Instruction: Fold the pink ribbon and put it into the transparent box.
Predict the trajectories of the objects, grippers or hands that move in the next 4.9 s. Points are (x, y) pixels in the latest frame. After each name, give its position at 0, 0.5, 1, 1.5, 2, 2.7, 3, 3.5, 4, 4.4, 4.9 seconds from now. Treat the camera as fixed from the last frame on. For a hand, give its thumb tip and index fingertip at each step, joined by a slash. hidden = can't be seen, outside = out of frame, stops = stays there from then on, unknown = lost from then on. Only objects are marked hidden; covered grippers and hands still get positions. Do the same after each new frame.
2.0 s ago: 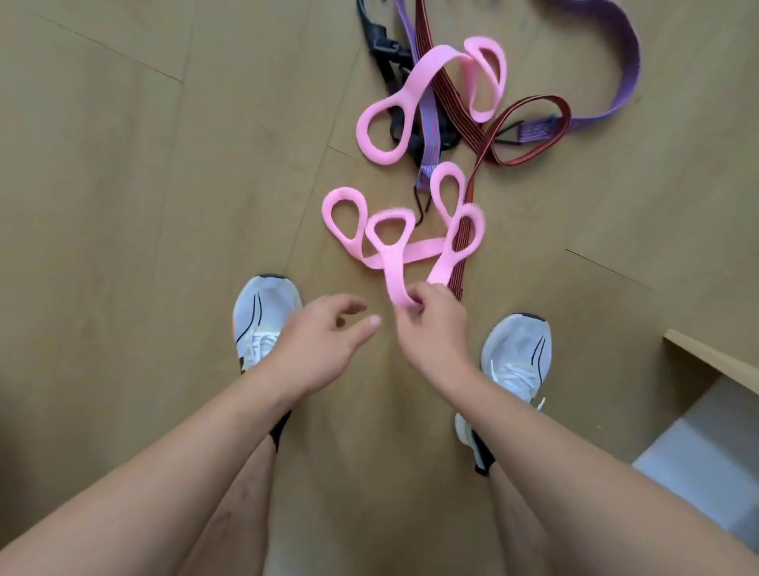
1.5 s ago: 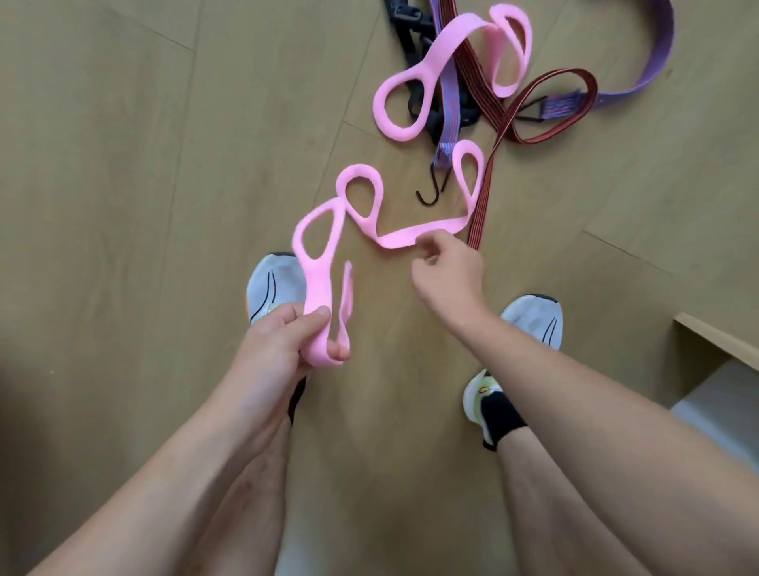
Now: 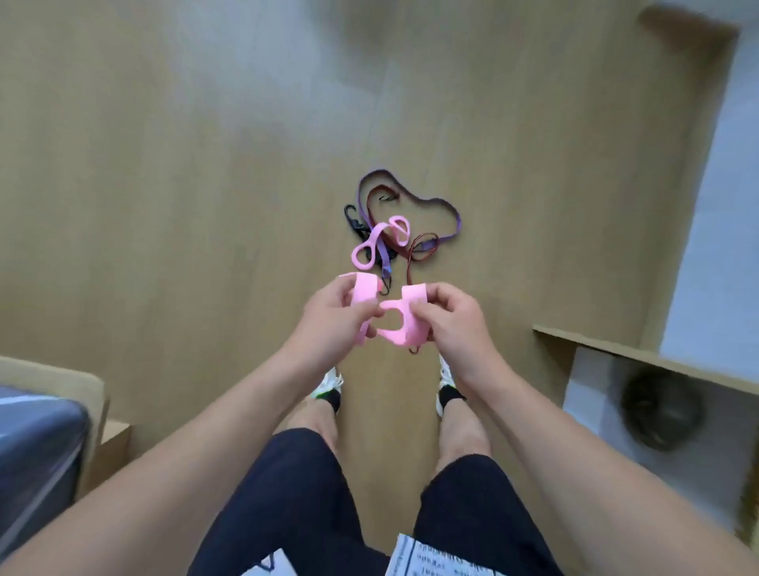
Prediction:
pink band with loop ends: (365, 295) outside hidden hidden outside outside outside outside outside outside outside
pink band with loop ends: (410, 315) hidden hidden hidden hidden outside outside outside outside outside outside

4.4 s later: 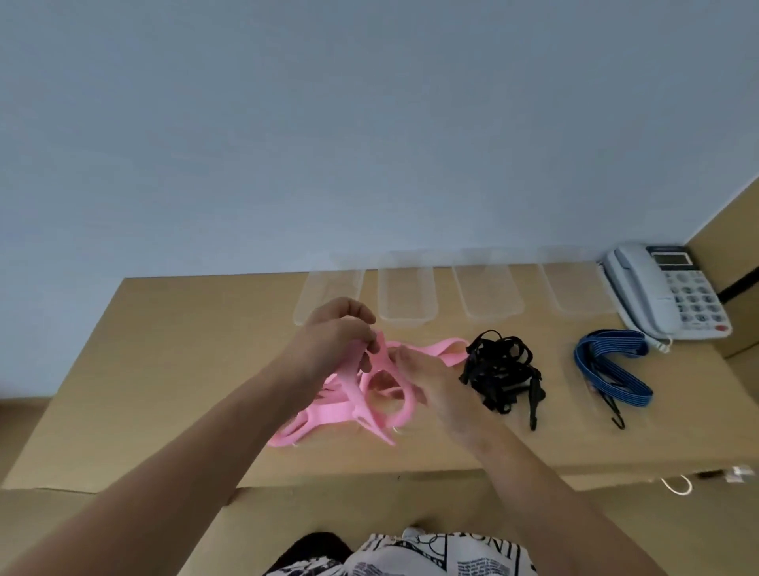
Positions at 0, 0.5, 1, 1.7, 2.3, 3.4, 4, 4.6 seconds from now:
pink band with loop ends: (362, 392) (344, 372) (381, 376) (405, 379) (407, 374) (391, 388) stops
bundle of folded pink bands: (318, 412) (318, 412) (318, 412) (318, 412) (318, 412) (312, 393) (307, 391) (299, 400)
left hand: (366, 340)/(370, 327) (372, 324)/(372, 299) (351, 349)/(361, 345) (385, 395)/(387, 378) (366, 365)/(363, 350) (328, 353)/(321, 341) (320, 401)/(318, 373) (278, 386)/(265, 360)
right hand: (385, 347)/(375, 373) (331, 422)/(363, 354) (414, 397)/(412, 387) (437, 353)/(429, 345) (430, 373)/(432, 356) (411, 361)/(413, 349) (388, 391)/(398, 359) (330, 396)/(332, 386)

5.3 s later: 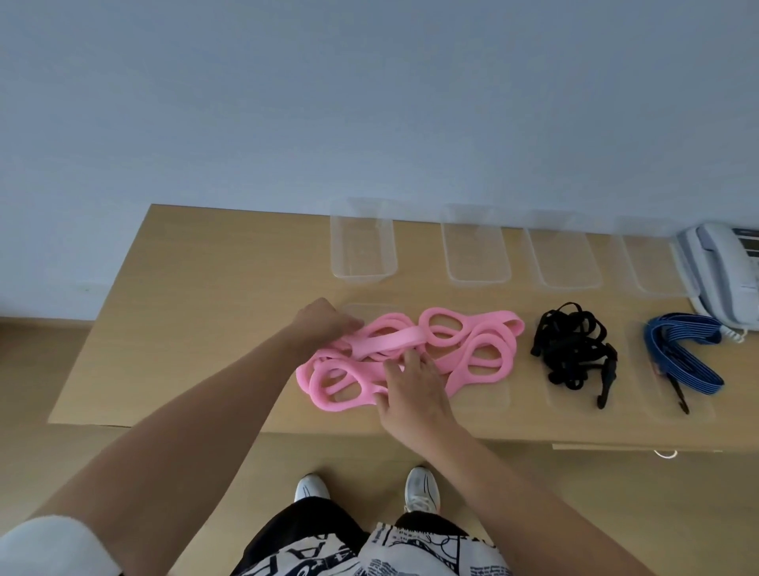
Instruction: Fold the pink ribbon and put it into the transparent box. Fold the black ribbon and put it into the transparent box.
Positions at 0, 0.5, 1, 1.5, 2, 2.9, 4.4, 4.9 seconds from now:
bundle of folded pink bands: (359, 362) (327, 358) (313, 358) stops
left hand: (359, 323)/(343, 330) (323, 321)/(307, 332) (330, 305)/(319, 280) (346, 280)/(346, 281) (355, 335)/(357, 308) outside outside outside
right hand: (377, 388)/(389, 367) (343, 386)/(349, 360) (383, 367)/(391, 353) (432, 370)/(451, 336) (411, 371)/(416, 339) outside outside outside

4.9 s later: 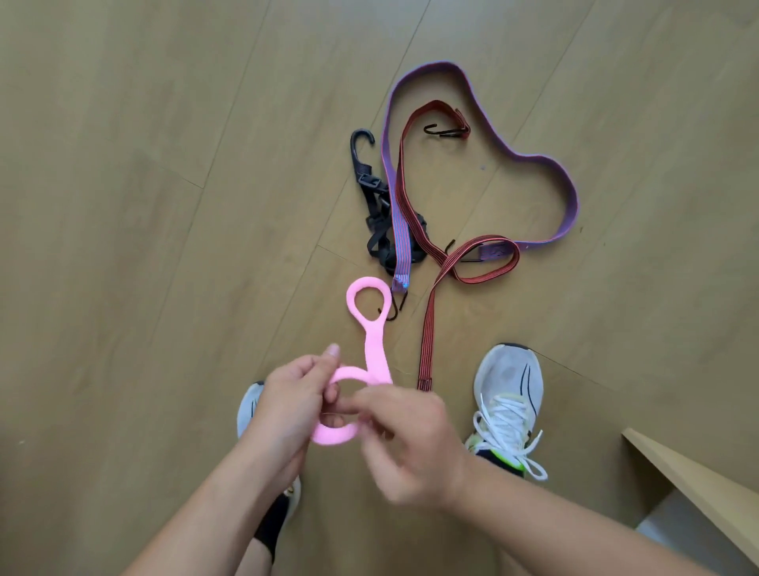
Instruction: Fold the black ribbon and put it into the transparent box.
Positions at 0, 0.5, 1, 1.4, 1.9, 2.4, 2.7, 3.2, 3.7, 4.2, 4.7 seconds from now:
pink band with loop ends: (370, 362) (320, 374) outside hidden hidden hidden hidden hidden hidden hidden hidden
black strap with hooks: (379, 214) (378, 222) outside hidden hidden hidden hidden hidden hidden hidden hidden
left hand: (339, 347)/(337, 381) (277, 358)/(287, 380) (182, 489)/(194, 491) unknown
right hand: (369, 420)/(343, 400) (386, 285)/(383, 255) (339, 570)/(251, 551) unknown

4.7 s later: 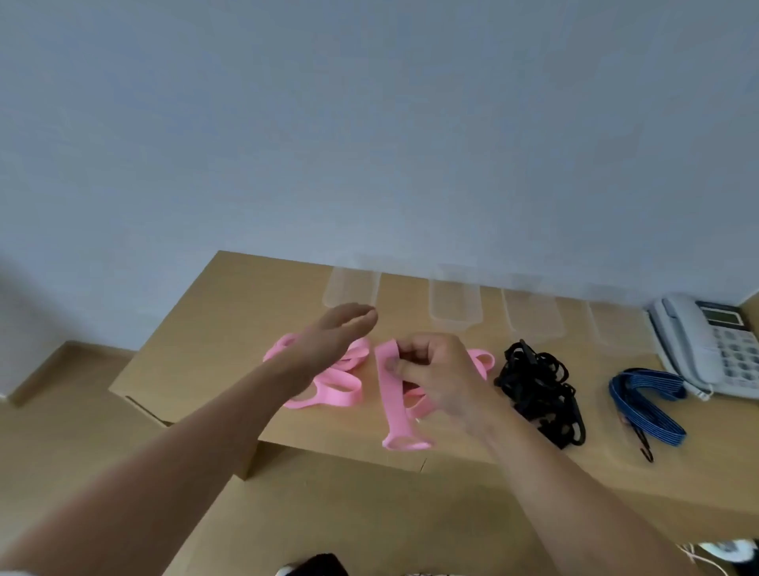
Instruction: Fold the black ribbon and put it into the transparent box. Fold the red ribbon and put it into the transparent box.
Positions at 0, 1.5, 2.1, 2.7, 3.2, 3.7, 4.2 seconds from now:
pink band with loop ends: (395, 394) (438, 390) (428, 383) stops
left hand: (377, 311)/(379, 311) (408, 386)/(410, 371) (254, 518)/(245, 500) outside outside outside outside
right hand: (388, 363)/(381, 357) (475, 362)/(489, 353) (330, 474)/(333, 446) outside outside outside outside

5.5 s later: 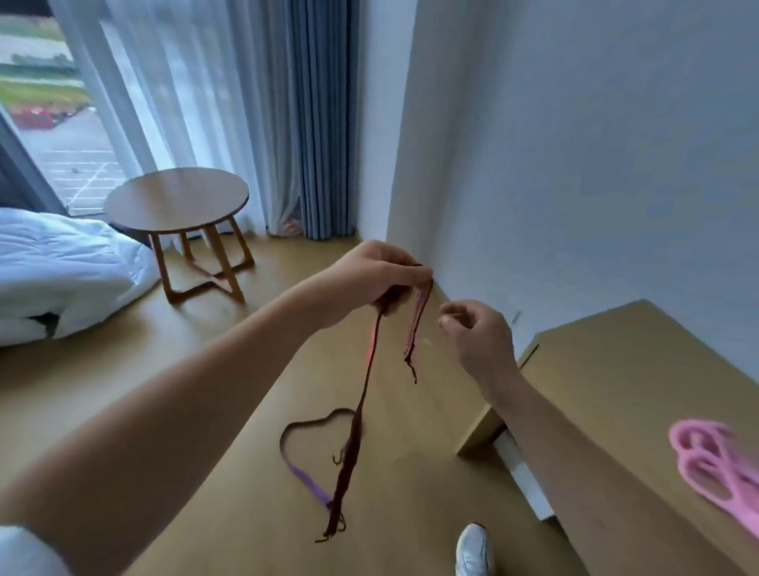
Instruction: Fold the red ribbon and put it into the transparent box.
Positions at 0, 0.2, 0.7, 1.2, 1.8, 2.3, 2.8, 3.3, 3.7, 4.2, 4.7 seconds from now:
red striped strap with hooks: (374, 344) (450, 338) (571, 413) (667, 540) outside outside outside outside outside outside outside
left hand: (428, 276)/(420, 292) (505, 285)/(510, 290) (640, 377)/(639, 429) outside (680, 524)/(690, 476) outside outside outside outside outside outside
right hand: (443, 316)/(435, 308) (457, 343)/(439, 350) (657, 387)/(637, 393) outside/(692, 529) outside outside outside outside outside outside outside

